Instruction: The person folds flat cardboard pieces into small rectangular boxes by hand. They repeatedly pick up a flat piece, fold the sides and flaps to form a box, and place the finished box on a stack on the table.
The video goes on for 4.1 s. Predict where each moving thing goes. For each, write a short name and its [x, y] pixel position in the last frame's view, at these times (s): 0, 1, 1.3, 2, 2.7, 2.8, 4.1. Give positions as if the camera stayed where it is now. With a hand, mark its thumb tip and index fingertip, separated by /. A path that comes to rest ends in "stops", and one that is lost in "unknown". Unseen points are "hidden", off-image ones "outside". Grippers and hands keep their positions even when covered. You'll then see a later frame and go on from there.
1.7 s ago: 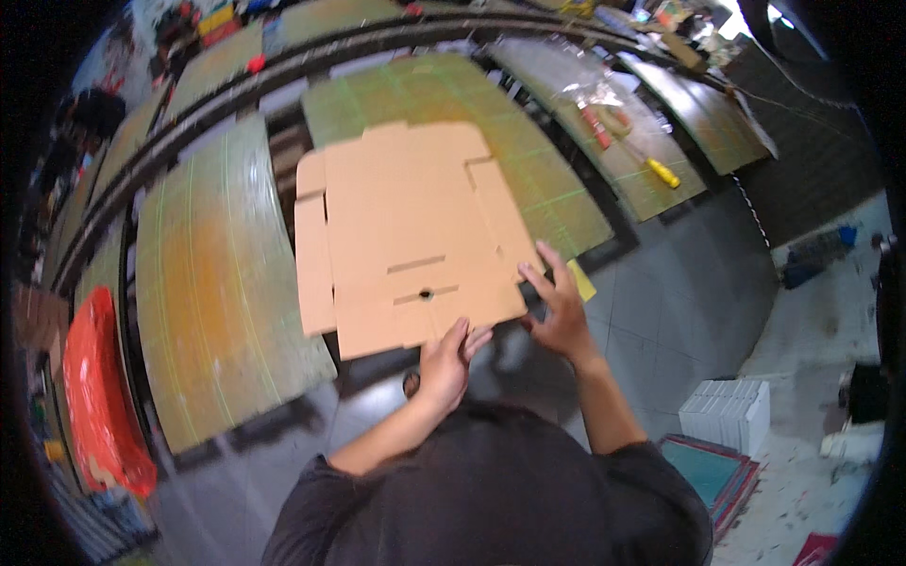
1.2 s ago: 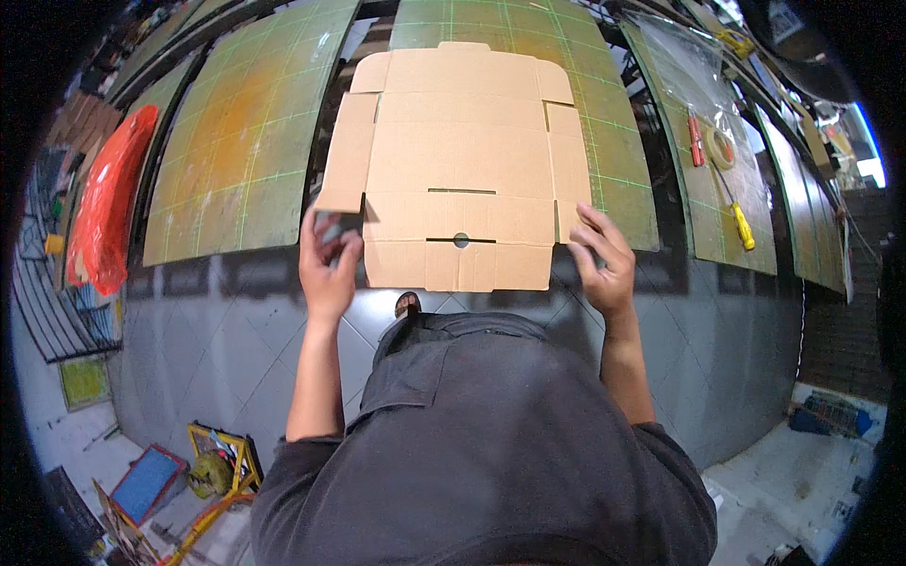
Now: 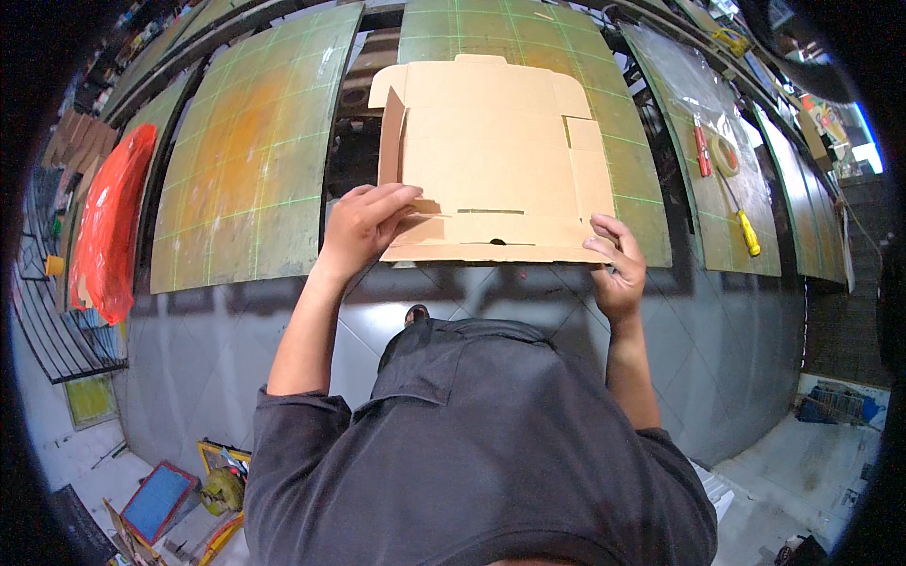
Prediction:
brown cardboard folding box: [488, 167] [500, 156] [501, 156] [503, 155] [505, 152] [505, 154] [509, 163]
left hand: [402, 209]/[421, 186] [409, 186]/[409, 170] [401, 188]/[408, 165] [399, 205]/[413, 170] [416, 204]/[412, 174] [417, 205]/[412, 175] [439, 215]/[461, 191]
right hand: [587, 252]/[587, 240] [583, 254]/[585, 240] [587, 245]/[586, 237] [621, 258]/[604, 219] [595, 203]/[641, 189] [593, 204]/[632, 190] [569, 241]/[584, 209]

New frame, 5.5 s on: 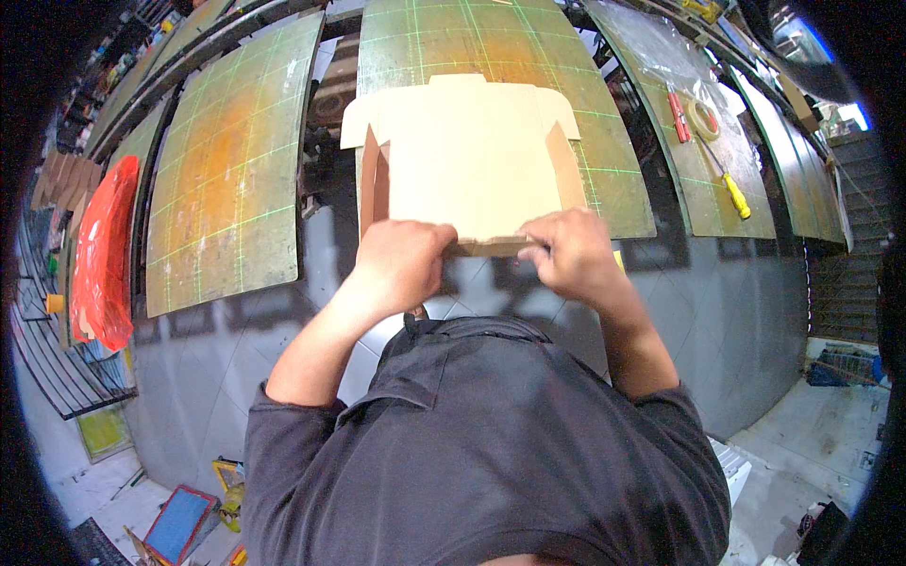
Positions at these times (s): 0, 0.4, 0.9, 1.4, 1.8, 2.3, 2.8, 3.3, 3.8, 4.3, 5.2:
brown cardboard folding box: [467, 177] [472, 188] [476, 221] [475, 213] [481, 196] [479, 179] [482, 185] [479, 188] [472, 189] [473, 188] [443, 210]
left hand: [433, 256]/[443, 243] [349, 165]/[366, 167] [348, 178]/[384, 177] [352, 185]/[362, 171] [306, 157]/[347, 139] [351, 145]/[362, 130] [361, 139]/[382, 137] [439, 224]/[397, 178] [448, 238]/[413, 189] [443, 239]/[435, 210] [365, 275]/[332, 249]
right hand: [527, 250]/[527, 233] [572, 171]/[581, 163] [592, 171]/[566, 175] [602, 176]/[578, 172] [642, 159]/[592, 144] [601, 159]/[590, 133] [584, 144]/[561, 128] [559, 195]/[571, 163] [522, 233]/[542, 184] [519, 234]/[532, 197] [524, 258]/[552, 192]

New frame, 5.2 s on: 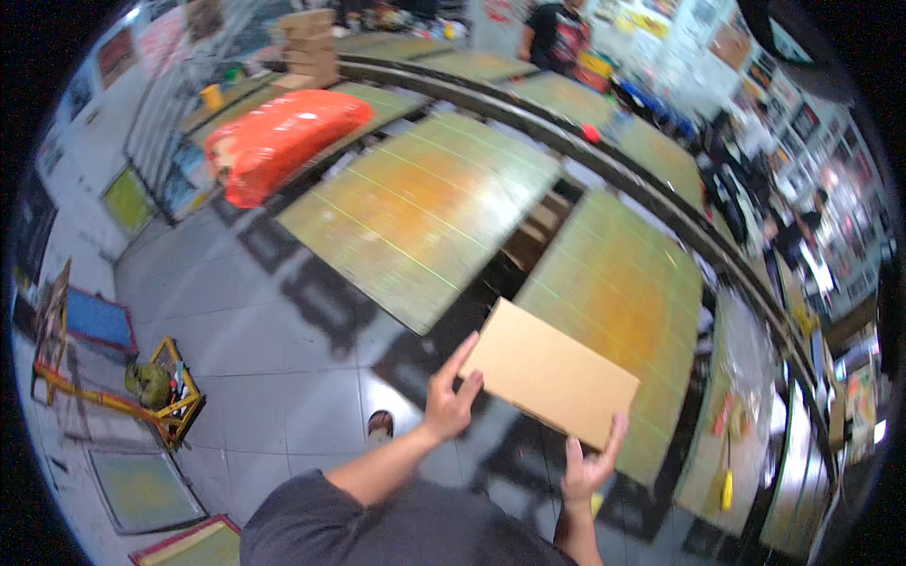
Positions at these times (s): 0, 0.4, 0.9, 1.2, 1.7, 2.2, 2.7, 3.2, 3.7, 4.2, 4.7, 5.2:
brown cardboard folding box: [549, 374] [243, 282] [204, 117] [236, 82] [286, 79] stops
brown cardboard folding box: hidden [236, 161] [236, 161] [236, 161] [236, 161] [236, 161] [256, 159] [232, 142] [208, 172] [167, 243] [149, 284] [203, 201]
left hand: [472, 371]/[464, 336] [203, 321]/[203, 302] [176, 157]/[180, 138] [214, 95]/[223, 89] [274, 75]/[282, 76] [234, 100]/[245, 89] [208, 147]/[222, 132] [198, 152]/[210, 145] [203, 150]/[203, 160] [217, 169]/[207, 190] [180, 214]/[189, 228] [227, 152]/[258, 139]
right hand: [569, 438]/[615, 410] [281, 333]/[309, 262] [231, 125]/[263, 80] [255, 72]/[279, 56] [291, 74]/[319, 69] [228, 134]/[247, 117] [241, 175]/[244, 163] [221, 153]/[221, 148] [165, 190]/[164, 188] [117, 308]/[117, 302] [150, 361]/[157, 356] [262, 327]/[274, 331]

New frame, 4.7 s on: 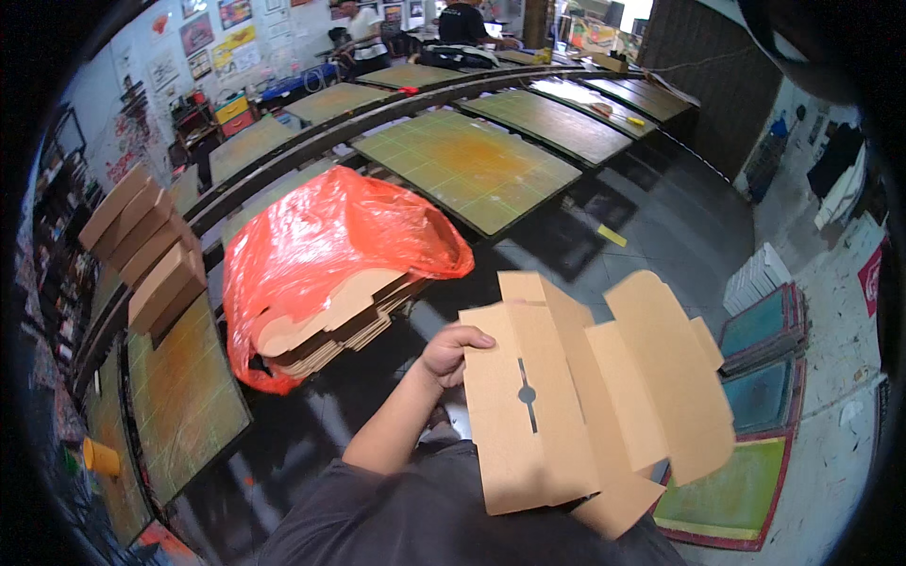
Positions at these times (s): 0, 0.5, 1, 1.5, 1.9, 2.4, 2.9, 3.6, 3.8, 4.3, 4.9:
brown cardboard folding box: [587, 396] [593, 197] [560, 121] [553, 170] stops
left hand: [482, 341]/[513, 312] [539, 138]/[540, 119] [528, 97]/[524, 84] [574, 175]/[556, 170] [542, 168]/[543, 159] [547, 177]/[542, 161] [546, 174]/[548, 162] [562, 154]/[562, 148] [562, 156]/[561, 150] [561, 157]/[562, 150] [564, 166]/[565, 143]
right hand: [666, 343]/[659, 329] [567, 292]/[558, 296] [617, 213]/[611, 214] [612, 172]/[625, 162] [621, 162]/[620, 158] [618, 166]/[617, 164] [616, 166]/[620, 166] [620, 173]/[622, 158] [626, 171]/[626, 157] [623, 161]/[625, 149] [606, 151]/[606, 143]

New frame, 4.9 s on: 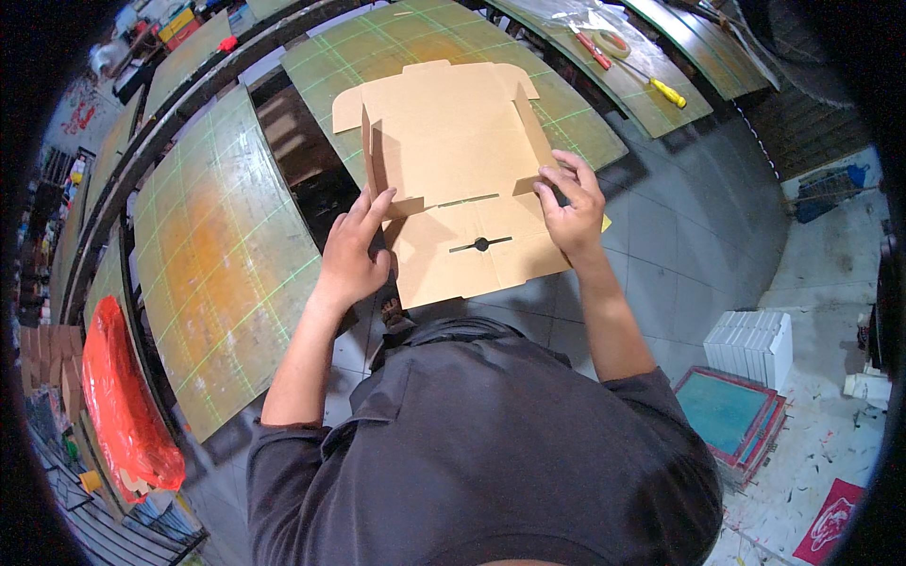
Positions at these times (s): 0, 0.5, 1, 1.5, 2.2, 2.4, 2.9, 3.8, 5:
brown cardboard folding box: [456, 167] [452, 164] [451, 137] [445, 135] [451, 157] [455, 164] [463, 175] [463, 170] [452, 194]
left hand: [380, 247]/[391, 189] [393, 254]/[386, 185] [399, 204]/[383, 168] [415, 215]/[423, 198] [452, 229]/[464, 221] [464, 236]/[468, 226] [356, 145]/[384, 145] [347, 143]/[351, 124] [288, 165]/[345, 165]
right hand: [539, 185]/[544, 168] [558, 180]/[557, 157] [533, 194]/[547, 157] [525, 193]/[529, 166] [515, 224]/[506, 207] [496, 237]/[480, 215] [543, 145]/[530, 139] [580, 133]/[575, 113] [588, 130]/[545, 135]

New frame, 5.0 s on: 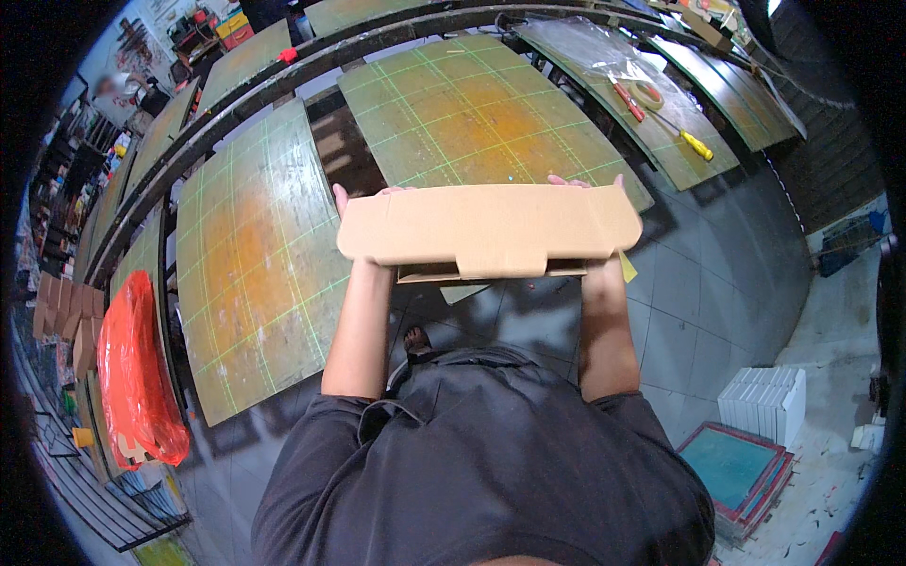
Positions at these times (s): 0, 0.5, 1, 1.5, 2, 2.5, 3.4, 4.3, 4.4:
brown cardboard folding box: [488, 231] [490, 225] [493, 208] [491, 211] [495, 211] [492, 218] [492, 215] [486, 197] [487, 198]
left hand: [340, 183]/[394, 192] [343, 187]/[390, 174] [388, 172]/[397, 156] [381, 172]/[403, 160] [386, 169]/[412, 168] [382, 175]/[408, 169] [398, 172]/[412, 170] [462, 218]/[443, 198] [461, 220]/[444, 201]
right hand: [618, 181]/[578, 184] [636, 187]/[579, 179] [591, 173]/[575, 164] [602, 184]/[579, 170] [594, 186]/[573, 176] [591, 195]/[575, 184] [576, 178]/[561, 163] [522, 221]/[538, 197] [520, 224]/[538, 199]

